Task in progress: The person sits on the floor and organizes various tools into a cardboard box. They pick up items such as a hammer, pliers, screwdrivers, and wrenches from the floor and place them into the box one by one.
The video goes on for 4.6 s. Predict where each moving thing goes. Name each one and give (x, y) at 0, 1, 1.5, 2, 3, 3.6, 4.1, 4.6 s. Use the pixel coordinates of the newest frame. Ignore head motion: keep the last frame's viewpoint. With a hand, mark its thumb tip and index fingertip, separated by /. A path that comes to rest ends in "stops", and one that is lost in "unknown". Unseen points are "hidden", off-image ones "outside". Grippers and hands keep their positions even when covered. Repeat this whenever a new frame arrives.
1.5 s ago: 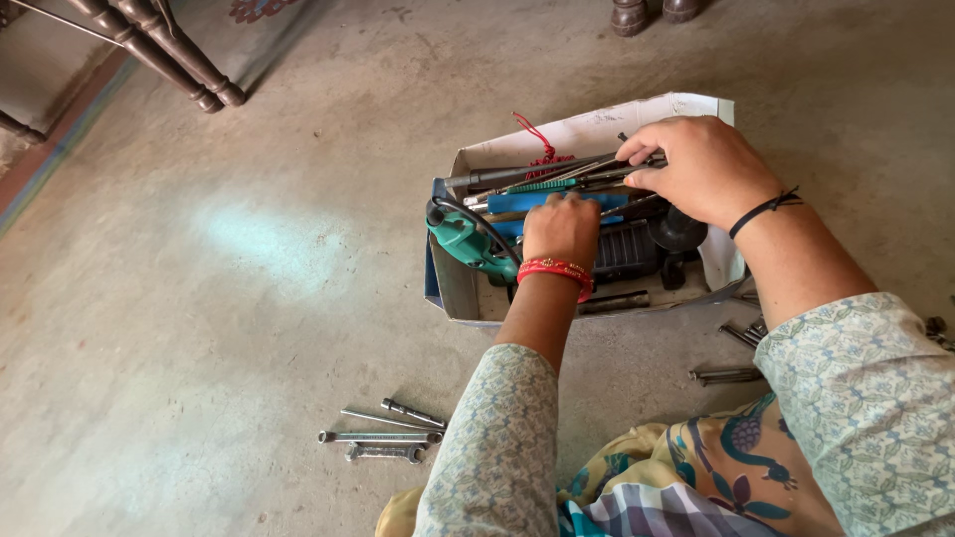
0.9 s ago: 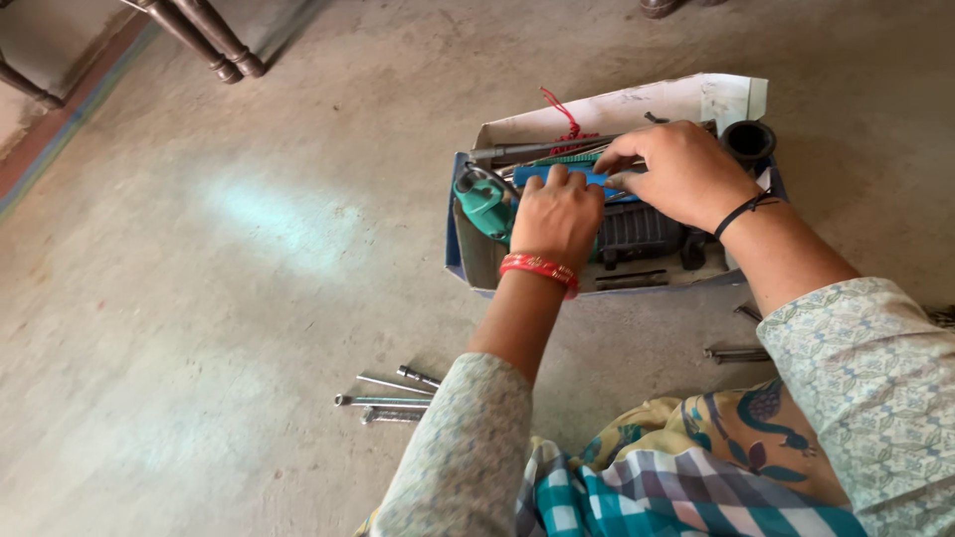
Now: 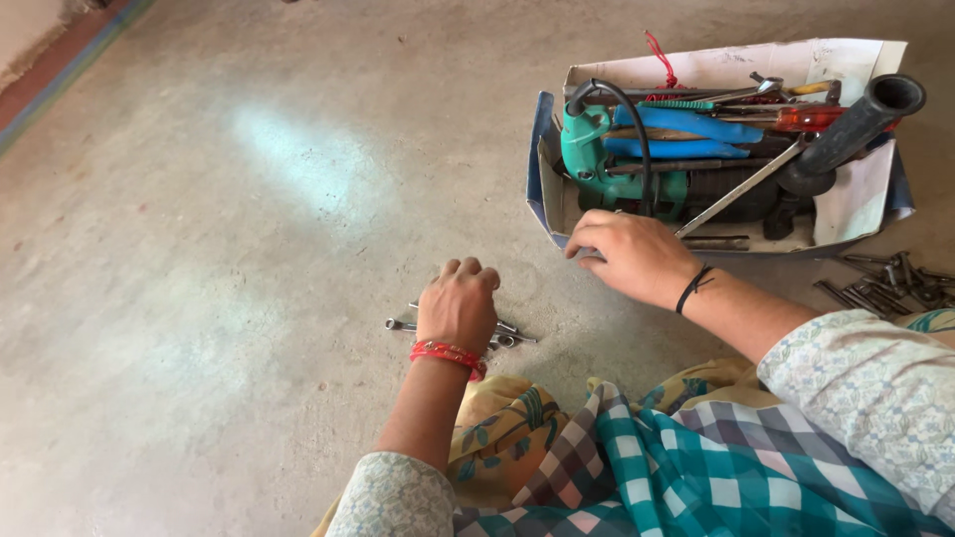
yellow-handled T-wrench: (776, 92) (772, 97) (755, 94) (769, 84) (757, 94) (749, 94) (758, 72) (766, 51)
dark steel T-wrench: (739, 191) (759, 186) (735, 118) hidden hidden hidden hidden hidden
left hand: (481, 290)/(494, 289) (693, 227)/(691, 228) (700, 90)/(693, 96) (657, 96)/(649, 93) (638, 86)/(638, 90) (621, 111)/(613, 112) (717, 73)/(708, 78) (489, 259)/(503, 256)
right hand: (583, 265)/(574, 257) (792, 106)/(805, 93) (803, 95)/(804, 94) (790, 71)/(784, 72) (781, 77)/(774, 80) (776, 76)/(770, 85) (746, 95)/(746, 89) (616, 146)/(616, 133)

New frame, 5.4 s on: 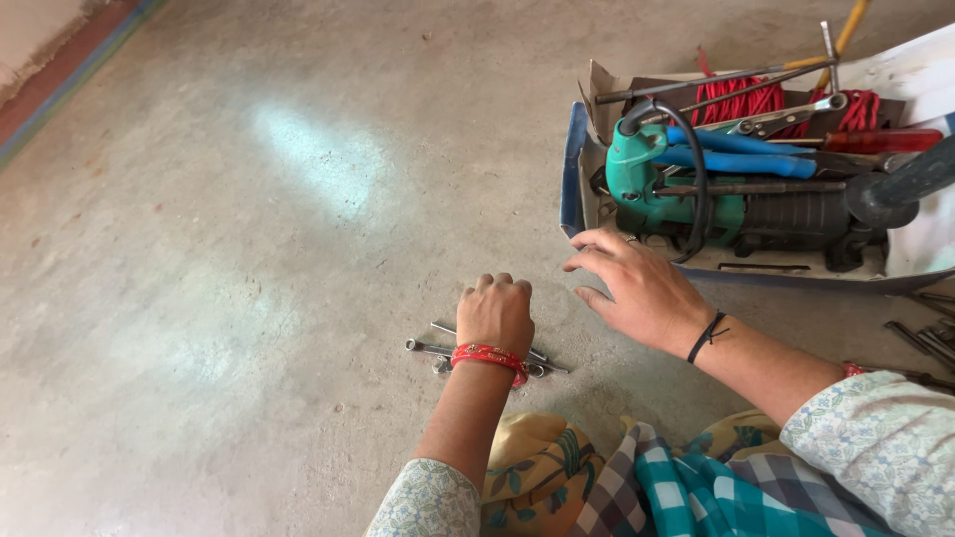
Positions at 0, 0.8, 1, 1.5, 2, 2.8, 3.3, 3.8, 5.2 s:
white and blue cardboard box: (776, 172) (776, 172) (776, 172) (776, 172) (760, 185) (757, 187) (749, 192) (750, 192) (735, 212)
extension board wrapped in red cord: (754, 104) (754, 104) (754, 104) (754, 104) (754, 104) (754, 104) (752, 113) (766, 113) (816, 124)
yellow-handled T-wrench: (836, 60) (836, 60) (836, 60) (836, 60) (836, 60) (836, 60) (836, 60) (836, 60) (884, 91)
dark steel T-wrench: (731, 78) (731, 78) (731, 78) (731, 78) (677, 70) (783, 32) (856, 10) (908, 13) outside
left hand: (514, 309)/(520, 304) (643, 235)/(654, 236) (761, 150)/(763, 146) (761, 76)/(750, 73) (745, 87)/(690, 100) (735, 91)/(723, 84) (750, 133)/(737, 111) (745, 148)/(755, 113) (773, 179)/(804, 122)
right hand: (579, 293)/(573, 268) (713, 169)/(710, 147) (831, 97)/(831, 78) outside (895, 121)/(903, 114) (905, 119)/(905, 108) (906, 120)/(912, 108) (898, 123)/(900, 111) (878, 133)/(880, 112)

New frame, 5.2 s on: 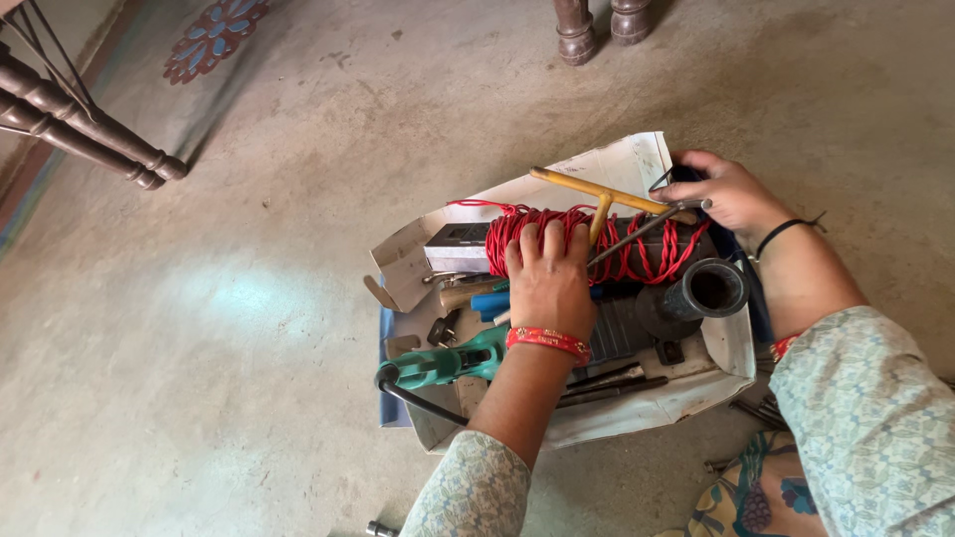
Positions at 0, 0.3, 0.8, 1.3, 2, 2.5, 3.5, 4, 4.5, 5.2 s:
extension board wrapped in red cord: (570, 246) (570, 244) (565, 236) (571, 227) (568, 220) (563, 210) (562, 214) (551, 252) (551, 249) (539, 225)
yellow-handled T-wrench: (600, 221) (598, 219) (569, 179) (587, 200) (579, 268) (567, 307) (562, 290) stops
dark steel T-wrench: (627, 242) (626, 242) (620, 199) (616, 196) (593, 244) (578, 270) stops
left hand: (575, 277)/(580, 222) (572, 278)/(575, 229) (554, 234)/(555, 200) (571, 221)/(574, 200) (553, 283)/(554, 279) (553, 307)/(554, 291) (568, 216)/(579, 179) (581, 241)/(578, 211) (628, 209)/(600, 216) (539, 163)/(537, 162)
right hand: (664, 190)/(666, 163) (666, 182)/(667, 166) (659, 194)/(663, 169) (657, 191)/(649, 156) (658, 252)/(638, 192) (663, 227)/(649, 186) (660, 199)/(641, 161) (667, 185)/(676, 150) (716, 192)/(704, 155) (702, 194)/(695, 170)

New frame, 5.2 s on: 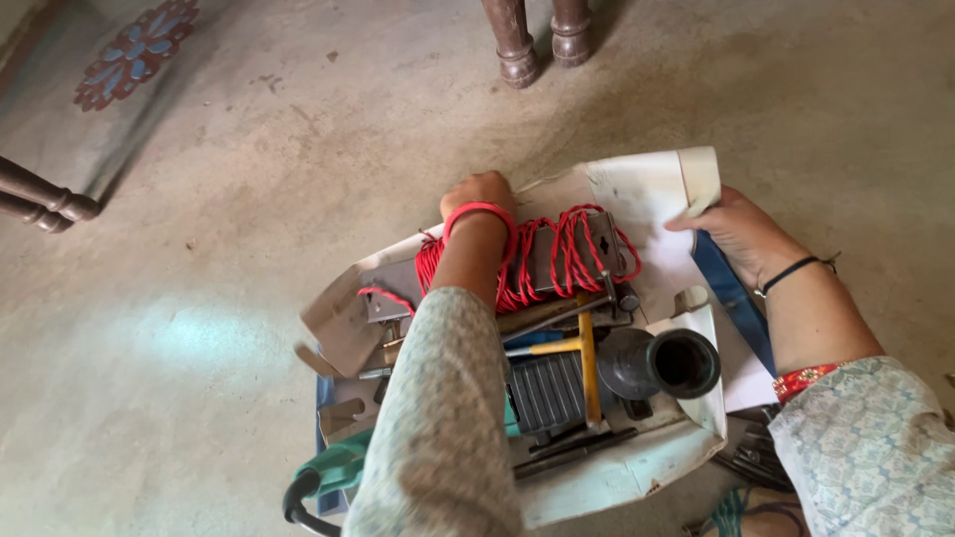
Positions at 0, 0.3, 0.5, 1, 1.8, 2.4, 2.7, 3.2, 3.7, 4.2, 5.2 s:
white and blue cardboard box: (530, 346) (538, 352) (534, 351) (529, 355) (549, 347) (556, 341) (549, 346) (548, 337) (553, 334) (546, 342) (561, 342)
left hand: (497, 200)/(495, 197) (502, 210)/(503, 217) (519, 212)/(517, 213) (548, 206)/(532, 200) (344, 357)/(325, 334) (396, 357)/(359, 305) (361, 385)/(364, 345) (404, 439)/(356, 371) (371, 352)/(351, 337) (317, 435)/(345, 399) (379, 398)/(370, 394)
right hand: (668, 233)/(659, 206) (700, 203)/(649, 201) (706, 189)/(670, 202) (596, 235)/(597, 193) (624, 239)/(625, 200) (630, 231)/(624, 190) (633, 225)/(613, 178) (631, 228)/(610, 188) (613, 221)/(624, 196) (610, 220)/(608, 199) (609, 224)/(608, 209)

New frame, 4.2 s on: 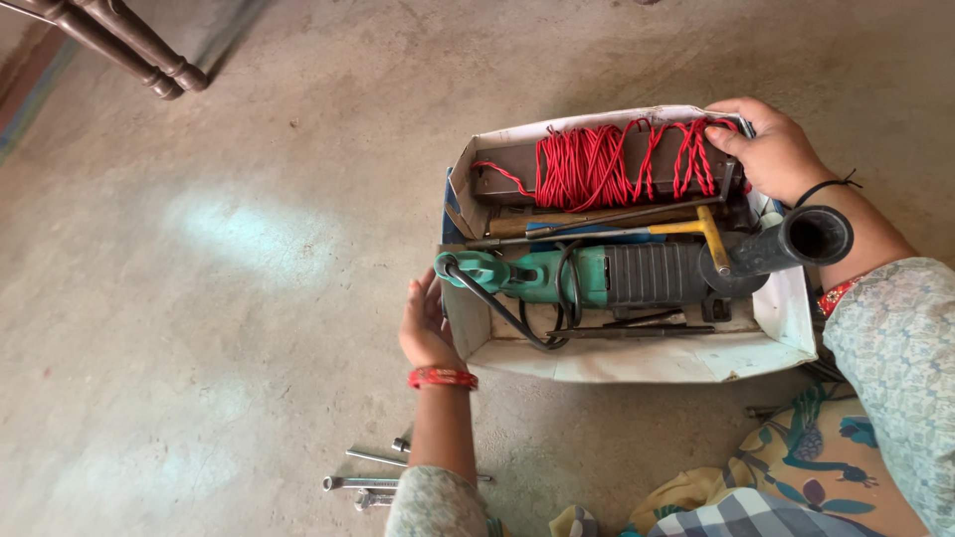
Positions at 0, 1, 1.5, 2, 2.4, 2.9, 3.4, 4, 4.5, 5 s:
yellow-handled T-wrench: (619, 233) (619, 233) (619, 233) (619, 233) (619, 233) (623, 227) (629, 228) (624, 228) (626, 198) (612, 198)
left hand: (411, 290)/(432, 271) (461, 276)/(451, 274) (454, 243)/(461, 231) (473, 272)/(471, 256) (472, 256)/(456, 235) (471, 237)/(476, 218) (464, 233)/(484, 216) (503, 251)/(506, 229) (488, 208)/(485, 197) (490, 224)/(493, 223)

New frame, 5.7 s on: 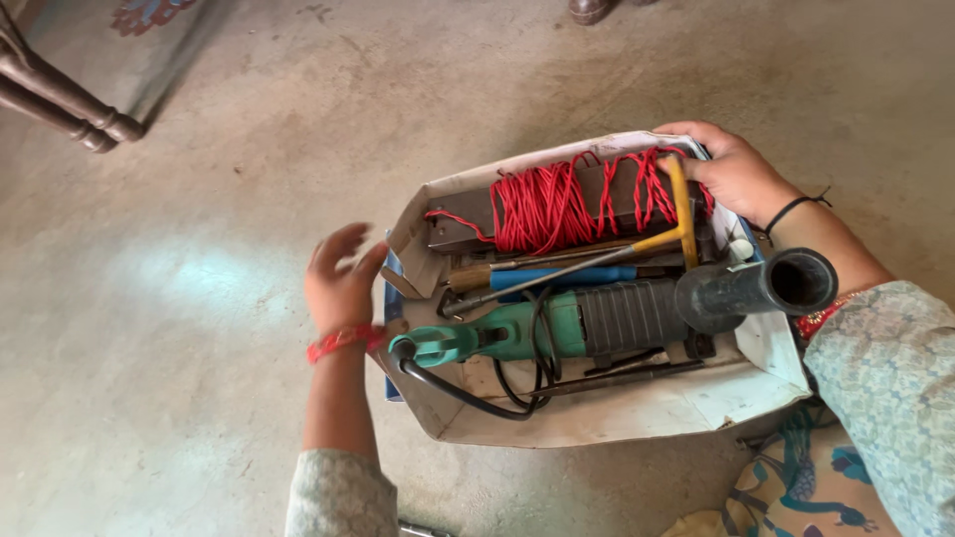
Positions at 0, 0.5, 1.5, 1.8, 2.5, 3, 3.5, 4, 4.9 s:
white and blue cardboard box: (594, 292) (593, 293) (599, 291) (596, 277) (595, 280) (599, 269) (602, 270) (600, 274) (605, 281)
left hand: (384, 254)/(366, 233) (400, 324)/(398, 287) (422, 263)/(408, 243) (373, 280)/(396, 271) (422, 320)/(412, 299) (434, 273)/(405, 256) (417, 238)/(414, 235) (416, 249)/(406, 246) (433, 235)/(422, 236)
right hand: (665, 164)/(656, 137) (662, 166)/(655, 140) (682, 162)/(675, 151) (701, 135)/(678, 158) (684, 197)/(673, 166) (689, 202)/(678, 174) (695, 200)/(685, 155) (686, 197)/(682, 156) (685, 164)/(664, 165)

